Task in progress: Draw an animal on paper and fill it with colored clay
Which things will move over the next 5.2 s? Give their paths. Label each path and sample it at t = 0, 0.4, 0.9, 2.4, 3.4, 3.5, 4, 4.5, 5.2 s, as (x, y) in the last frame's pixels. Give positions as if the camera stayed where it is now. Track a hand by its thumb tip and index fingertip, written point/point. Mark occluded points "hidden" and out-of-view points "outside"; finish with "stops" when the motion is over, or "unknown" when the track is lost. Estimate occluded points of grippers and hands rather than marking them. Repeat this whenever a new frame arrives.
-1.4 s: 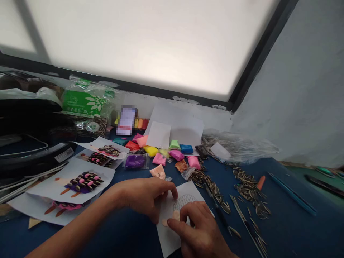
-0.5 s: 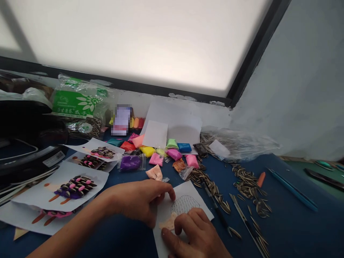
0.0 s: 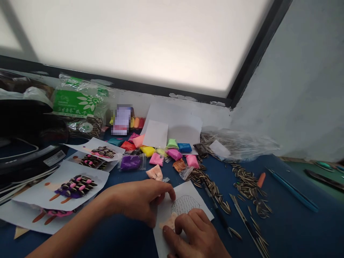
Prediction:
white paper with hedgehog drawing: (181, 217) (181, 217) (181, 217) (181, 217) (178, 214) (177, 215) (174, 219) stops
flattened piece of peach clay: (169, 222) (170, 223) (169, 223) (171, 224) (167, 223) (167, 223) (164, 224) stops
left hand: (149, 227)/(173, 203) (150, 226)/(173, 202) (151, 227)/(173, 203) (150, 225)/(173, 203) (157, 199)/(163, 194) (158, 198)/(164, 194) (150, 220)/(166, 192) (141, 239)/(166, 200) (143, 242)/(168, 201)
right hand: (174, 253)/(166, 230) (183, 251)/(174, 238) (175, 244)/(168, 227) (183, 228)/(175, 217) (191, 212)/(180, 214) (190, 214)/(179, 215) (178, 225)/(171, 216) (174, 234)/(170, 218) (175, 230)/(171, 212)

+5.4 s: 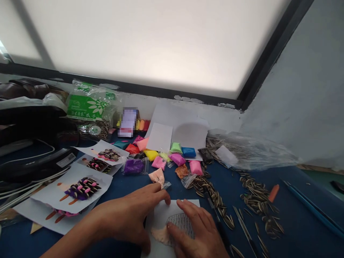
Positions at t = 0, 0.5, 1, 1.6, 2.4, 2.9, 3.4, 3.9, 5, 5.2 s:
right hand: (175, 239)/(168, 226) (167, 239)/(159, 235) (164, 240)/(163, 212) (165, 236)/(158, 223) (168, 234)/(160, 227) (165, 235)/(158, 224) (173, 233)/(166, 230) (174, 238)/(168, 227) (163, 232)/(160, 213) (169, 229)/(167, 211)

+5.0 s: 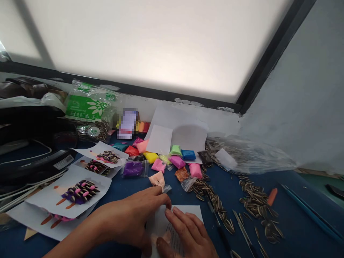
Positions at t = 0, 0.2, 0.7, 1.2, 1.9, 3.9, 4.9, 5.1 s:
left hand: (139, 252)/(168, 213) (138, 257)/(168, 213) (137, 252)/(168, 213) (137, 251)/(168, 212) (148, 256)/(168, 212) (132, 255)/(167, 212) (133, 252)/(167, 212) (134, 248)/(168, 211)
right hand: (163, 238)/(160, 217) (169, 234)/(167, 215) (171, 241)/(162, 233) (164, 242)/(162, 217) (156, 237)/(158, 214) (176, 247)/(171, 223) unknown

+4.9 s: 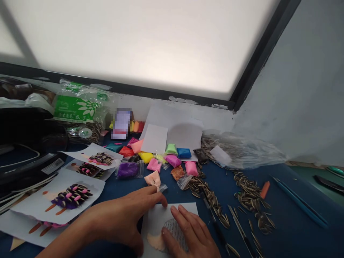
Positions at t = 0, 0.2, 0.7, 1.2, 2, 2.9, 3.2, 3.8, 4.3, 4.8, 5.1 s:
white paper with hedgehog drawing: (170, 234) (170, 234) (170, 234) (170, 234) (170, 240) stops
left hand: (130, 253)/(164, 211) (130, 249)/(164, 209) (131, 250)/(165, 209) (134, 249)/(164, 210) (137, 249)/(153, 214) outside/(160, 208) outside/(162, 209) outside/(162, 210) outside/(162, 211) (145, 257)/(162, 211) (150, 255)/(162, 212)

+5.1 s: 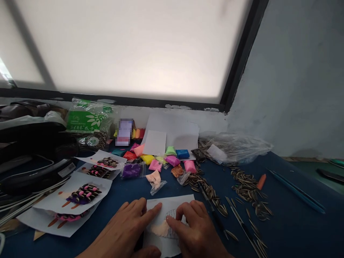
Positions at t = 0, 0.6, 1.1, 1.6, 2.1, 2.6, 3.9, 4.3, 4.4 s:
flattened piece of peach clay: (161, 229) (159, 228) (158, 230) (158, 229) (162, 236) stops
small bag of peach clay: (154, 181) (154, 181) (154, 181) (154, 181) (154, 181) (154, 181) (161, 176) stops
left hand: (155, 244)/(164, 206) (151, 246)/(164, 206) (152, 246)/(164, 206) (152, 244)/(164, 206) (139, 199)/(149, 185) (162, 160)/(161, 164) (164, 178)/(163, 172) (165, 175)/(163, 169) (166, 176)/(164, 170)
right hand: (178, 225)/(167, 225) (167, 238)/(162, 234) (166, 237)/(163, 224) (169, 233)/(166, 230) (186, 196)/(176, 198) (182, 183)/(178, 194) (161, 175)/(160, 177) (166, 182)/(163, 185) (167, 181)/(164, 185)

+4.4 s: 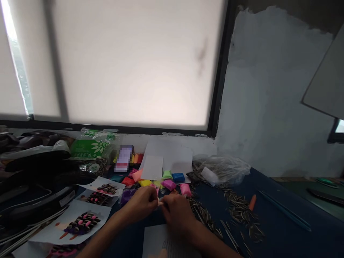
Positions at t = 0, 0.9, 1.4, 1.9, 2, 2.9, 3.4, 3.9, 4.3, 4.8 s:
small bag of peach clay: (159, 202) (163, 195) (155, 203) (155, 199) (155, 198) (158, 185) (157, 190) (156, 202) stops
left hand: (162, 200)/(160, 194) (168, 198)/(167, 192) (165, 191)/(165, 188) (163, 186)/(162, 191) (163, 185)/(162, 190) (157, 177)/(157, 176) (156, 187)/(155, 183) (157, 195)/(157, 188) unknown
right hand: (163, 206)/(160, 210) (165, 198)/(164, 197) (161, 195)/(166, 197) (160, 191)/(164, 192) (159, 190)/(164, 193) (161, 180)/(161, 178) (167, 186)/(168, 180) (184, 202)/(173, 199) (181, 195)/(173, 196) (183, 200)/(173, 198)

